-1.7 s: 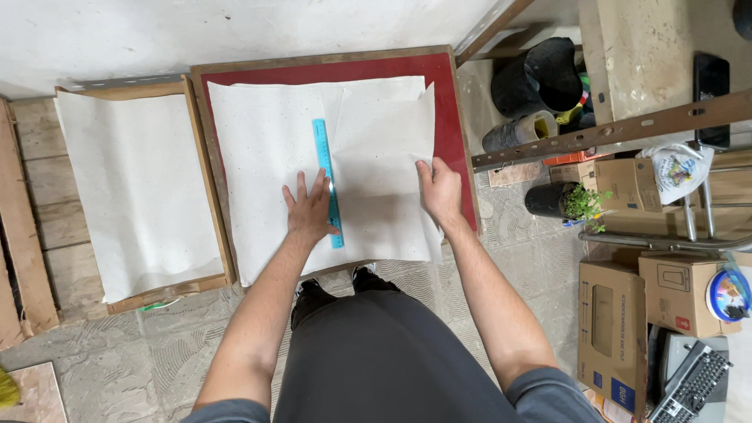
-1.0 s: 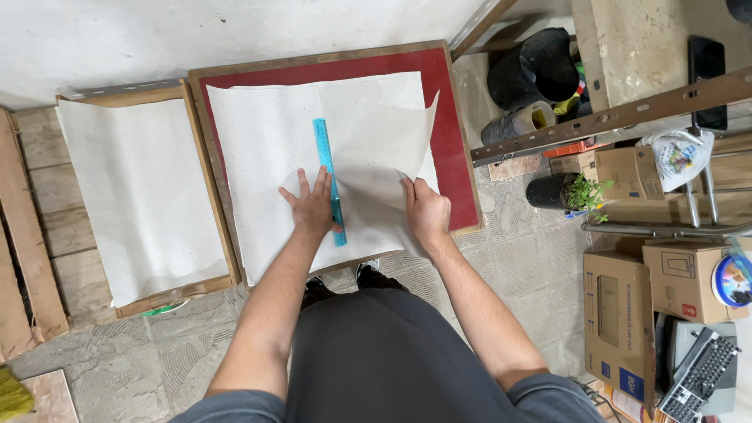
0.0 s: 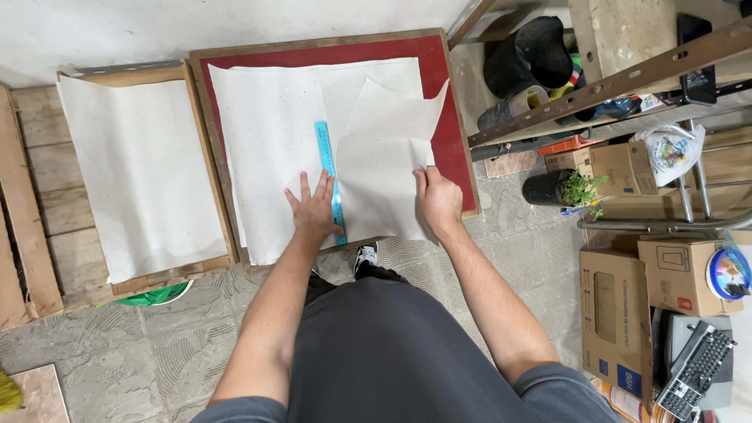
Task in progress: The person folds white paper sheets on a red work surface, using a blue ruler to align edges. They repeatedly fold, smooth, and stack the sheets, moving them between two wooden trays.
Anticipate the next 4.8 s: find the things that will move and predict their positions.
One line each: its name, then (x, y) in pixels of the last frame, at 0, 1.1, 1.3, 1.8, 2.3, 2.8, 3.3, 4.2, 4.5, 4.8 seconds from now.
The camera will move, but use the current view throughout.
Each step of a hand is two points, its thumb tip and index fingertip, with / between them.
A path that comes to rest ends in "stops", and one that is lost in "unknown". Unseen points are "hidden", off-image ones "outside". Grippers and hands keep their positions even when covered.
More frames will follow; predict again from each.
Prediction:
translucent blue ruler: (331, 183) (332, 179) (334, 179) (340, 180) (345, 181) (347, 148) (334, 153) (622, 303) (629, 315) (644, 313)
white paper half-sheet: (385, 167) (409, 174) (433, 171) (347, 198) (289, 206) (270, 199) (290, 218) (283, 196) (284, 194) (278, 187)
left hand: (343, 232)/(332, 179) (344, 231)/(333, 179) (345, 231)/(333, 177) (292, 159)/(293, 159) (233, 215)/(224, 206) (223, 221)/(199, 202) (331, 155)/(328, 148) (239, 218)/(217, 204) (233, 209)/(227, 209) (220, 205)/(217, 207)
right hand: (415, 172)/(426, 181) (434, 174)/(444, 184) (470, 164)/(474, 176) (391, 186)/(390, 187) (351, 193)/(354, 192) (362, 177)/(362, 177) (371, 185)/(364, 178) (534, 234)/(528, 228) (564, 254)/(544, 248) (573, 248)/(551, 242)

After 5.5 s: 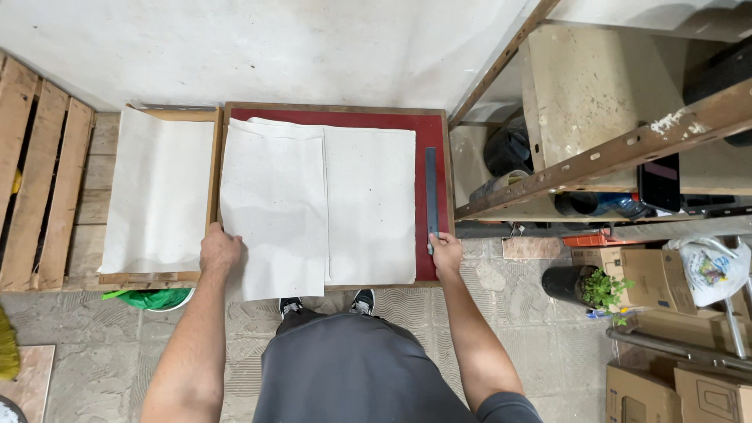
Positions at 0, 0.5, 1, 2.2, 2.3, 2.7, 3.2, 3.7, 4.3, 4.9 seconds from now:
white paper half-sheet: (276, 211) (282, 210) (282, 205) (303, 174) (315, 177) (237, 210) (122, 181) (147, 186) (131, 182) (126, 182)
left hand: (236, 238)/(222, 234) (252, 234)/(240, 231) (245, 211)/(253, 199) (258, 185)/(256, 162) (264, 197)/(268, 182) (201, 192)/(220, 188) (99, 210)/(103, 174) (135, 202)/(147, 187) (112, 205)/(129, 176) (127, 202)/(117, 181)
right hand: (430, 233)/(434, 232) (359, 224)/(365, 218) (327, 211)/(326, 208) (330, 194)/(353, 173) (329, 201)/(345, 189) (307, 196)/(306, 185) (199, 200)/(205, 183) (198, 250)/(206, 240) (150, 236)/(171, 216) (135, 253)/(159, 225)

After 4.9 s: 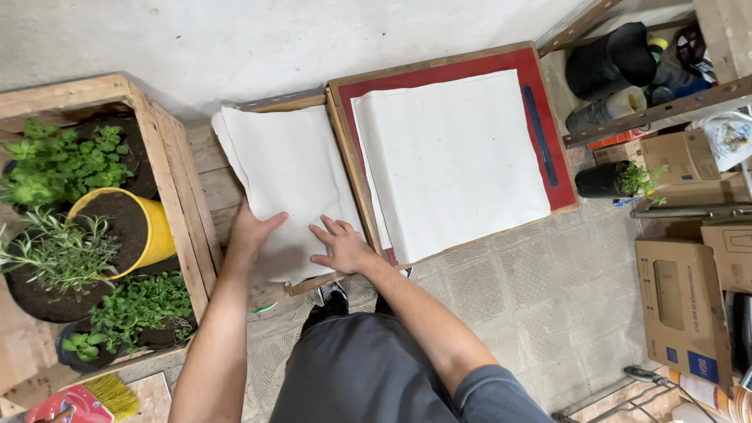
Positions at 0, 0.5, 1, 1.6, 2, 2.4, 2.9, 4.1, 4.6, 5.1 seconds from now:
white paper half-sheet: (290, 192) (300, 190) (297, 188) (295, 182) (305, 196) stops
large white paper sheet: (451, 165) (451, 165) (451, 165) (451, 165) (451, 165) (451, 165) (451, 165) (473, 168) (448, 168) (481, 162)
left hand: (289, 212)/(256, 194) (292, 219)/(277, 204) (286, 227)/(264, 192) (317, 202)/(317, 192) (327, 180)/(315, 148) (322, 159)/(319, 145) (385, 210)/(379, 202) (439, 197)/(415, 190) (384, 190)/(361, 174) (473, 191)/(467, 172)
right hand: (309, 259)/(310, 226) (323, 242)/(333, 213) (337, 259)/(332, 234) (338, 260)/(337, 242) (337, 269)/(337, 248) (332, 274)/(338, 246) (385, 227)/(387, 219) (435, 226)/(428, 217) (480, 198)/(484, 189) (479, 210)/(493, 185)

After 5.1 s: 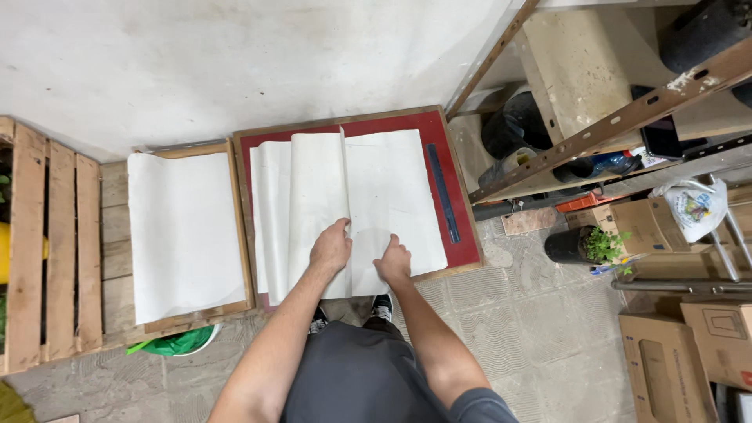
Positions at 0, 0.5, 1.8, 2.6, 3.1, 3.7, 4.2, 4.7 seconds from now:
large white paper sheet: (358, 211) (357, 210) (363, 195) (387, 196) (385, 199) (381, 211) (387, 207) (388, 209)
left hand: (347, 239)/(347, 221) (376, 245)/(367, 227) (354, 205)/(354, 202) (366, 195)/(361, 189) (359, 188)/(359, 190) (332, 188)/(331, 193) (334, 187)/(317, 171) (335, 187)/(332, 178)
right hand: (375, 261)/(394, 237) (377, 235)/(385, 229) (396, 191)/(391, 186) (444, 186)/(462, 141) (467, 183)/(465, 163) (462, 179)/(470, 173) (472, 164)/(483, 149) (472, 162)/(476, 153)

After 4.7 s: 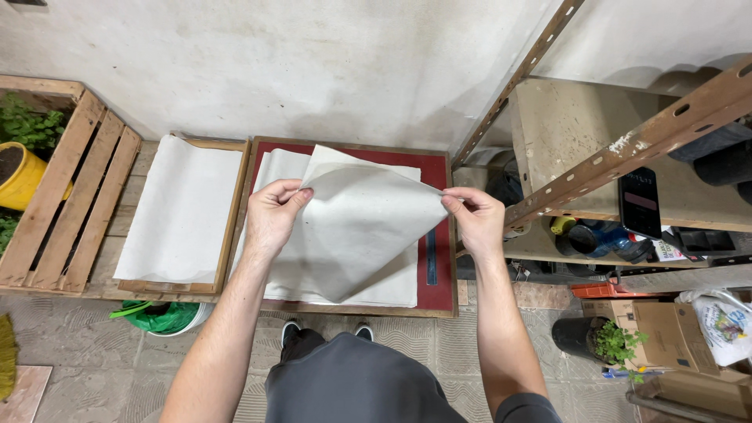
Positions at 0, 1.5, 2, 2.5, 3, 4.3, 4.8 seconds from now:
large white paper sheet: (355, 223) (354, 195) (343, 229) (335, 229) stops
left hand: (308, 190)/(307, 181) (305, 209)/(308, 214) (315, 248)/(302, 239) (344, 262)/(350, 243) (348, 249)/(357, 238) stops
right hand: (440, 196)/(445, 188) (395, 208)/(400, 205) (376, 252)/(389, 245) (363, 270)/(363, 259) (380, 216)/(381, 210) (376, 233)/(377, 235) (372, 291)/(375, 294)

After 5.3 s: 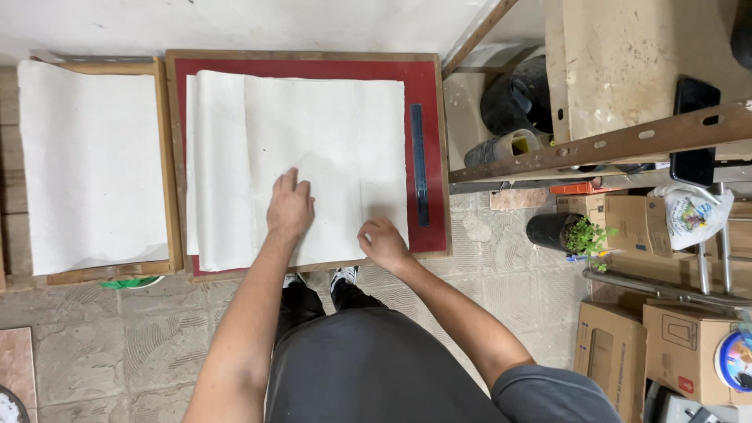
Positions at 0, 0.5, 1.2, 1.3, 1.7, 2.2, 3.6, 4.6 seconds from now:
large white paper sheet: (307, 168) (305, 174) (310, 181) (305, 180) (281, 189) (215, 229) (282, 208) (309, 194)
left hand: (311, 197)/(306, 184) (267, 201)/(248, 178) (237, 119)/(231, 87) (236, 112)/(227, 77) (257, 129)/(261, 119) (248, 193)/(254, 189) (233, 118)/(231, 112) (202, 178)/(184, 154)
right hand: (360, 237)/(362, 237) (358, 200)/(357, 193) (364, 209)/(362, 201) (363, 208)/(361, 199) (335, 217)/(340, 189) (243, 228)/(245, 186) (386, 146)/(392, 113) (424, 177)/(425, 179)

